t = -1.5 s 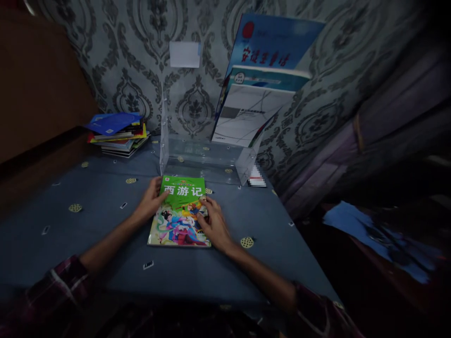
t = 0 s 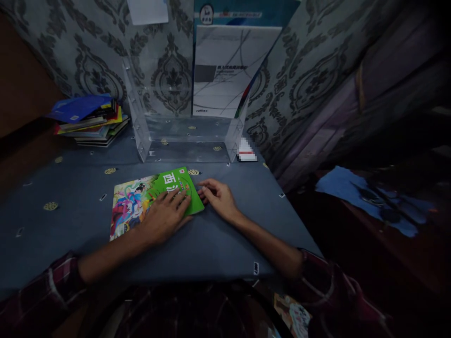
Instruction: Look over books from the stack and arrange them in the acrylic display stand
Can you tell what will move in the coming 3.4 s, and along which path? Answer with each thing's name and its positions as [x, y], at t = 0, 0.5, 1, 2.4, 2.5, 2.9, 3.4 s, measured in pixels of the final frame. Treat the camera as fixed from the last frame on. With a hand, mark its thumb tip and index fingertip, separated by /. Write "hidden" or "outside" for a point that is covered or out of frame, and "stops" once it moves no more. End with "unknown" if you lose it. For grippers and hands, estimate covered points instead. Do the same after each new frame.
left hand: [192, 214]/[190, 198] [191, 212]/[190, 199] [190, 210]/[190, 199] [181, 221]/[179, 200] [165, 216]/[163, 195] [142, 206]/[140, 192] [133, 246]/[144, 212]
right hand: [200, 188]/[197, 186] [204, 190]/[198, 187] [204, 190]/[198, 187] [193, 212]/[192, 212] [192, 216]/[192, 214] [195, 205]/[189, 196] [193, 213]/[185, 195]

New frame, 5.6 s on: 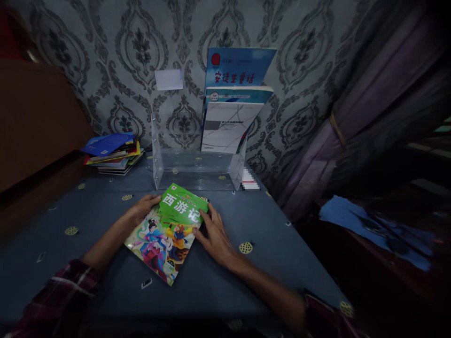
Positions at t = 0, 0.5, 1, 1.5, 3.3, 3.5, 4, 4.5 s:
green illustrated Journey to the West book: [168, 231] [177, 224] [204, 189] [213, 187] [228, 119] stops
left hand: [166, 199]/[166, 200] [169, 192]/[168, 195] [171, 171]/[177, 173] [190, 187]/[186, 190] [207, 112]/[204, 115] [207, 115]/[200, 116] [207, 125]/[202, 124] [208, 128]/[204, 126]
right hand: [194, 229]/[197, 210] [201, 217]/[207, 202] [230, 189]/[224, 183] [240, 195]/[232, 187] [248, 120]/[248, 117] [250, 129]/[248, 122] [245, 131]/[240, 122] [246, 126]/[247, 114]

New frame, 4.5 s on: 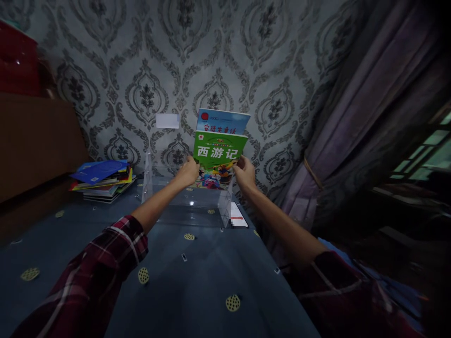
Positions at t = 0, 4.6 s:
left hand: [198, 165]/[194, 162] [166, 186]/[167, 169]
right hand: [231, 167]/[232, 156] [247, 170]/[239, 173]

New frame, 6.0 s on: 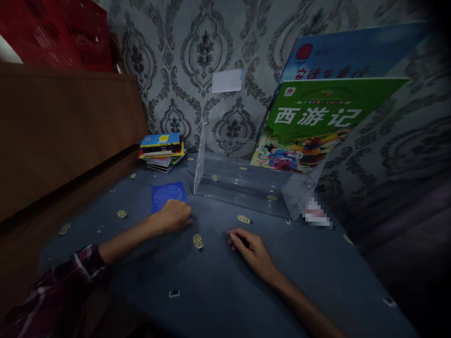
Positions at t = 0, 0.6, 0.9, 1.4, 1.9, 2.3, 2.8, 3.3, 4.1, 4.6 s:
dark blue booklet with QR code: hidden [173, 207] [194, 216] [208, 221] [220, 236] [216, 233] [216, 233] [216, 234] [219, 238] [234, 235]
right hand: [229, 233]/[225, 239] [229, 234]/[226, 241] [236, 231]/[231, 237] [227, 240]/[221, 232] [219, 246]/[214, 228] [216, 247]/[216, 226] [229, 240]/[231, 223] [228, 240]/[230, 224] [244, 269]/[245, 237] [259, 250]/[271, 222]

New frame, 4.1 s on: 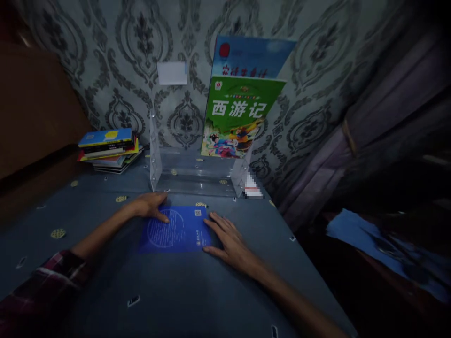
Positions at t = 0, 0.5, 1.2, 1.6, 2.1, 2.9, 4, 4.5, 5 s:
dark blue booklet with QR code: [176, 228] [186, 220] [208, 198] [203, 195] [199, 194] [199, 183] [203, 186] [168, 131] [186, 49]
left hand: [168, 222]/[163, 207] [177, 202]/[172, 205] [185, 196]/[183, 200] [183, 201]/[192, 193] [180, 198]/[185, 194] [183, 188]/[187, 185] [184, 192]/[187, 192] [160, 154]/[162, 152] [175, 92]/[176, 85]
right hand: [202, 249]/[202, 220] [213, 228]/[221, 202] [222, 207]/[224, 216] [214, 211]/[216, 219] [211, 209]/[211, 214] [249, 120]/[245, 102] [236, 101]/[248, 86] [235, 105]/[251, 93] [237, 105]/[250, 93]

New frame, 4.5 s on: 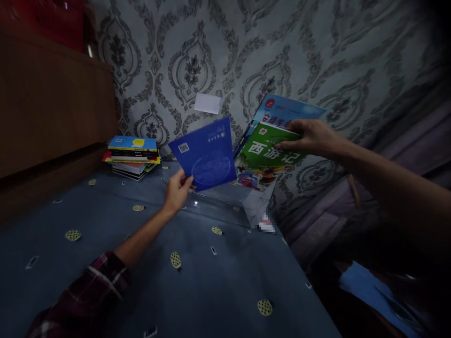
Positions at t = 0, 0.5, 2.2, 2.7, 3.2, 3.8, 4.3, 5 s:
dark blue booklet with QR code: [208, 156] [243, 94] hidden [261, 126] [269, 120] [282, 127] [284, 123] [285, 124]
left hand: [196, 175]/[196, 172] [222, 124]/[223, 117] unknown
right hand: [272, 146]/[288, 139] [275, 146]/[288, 139] [285, 136]/[285, 132] [287, 137]/[284, 133] [299, 124]/[295, 120] [308, 125]/[313, 127] [305, 131]/[307, 137] [328, 126]/[302, 138]

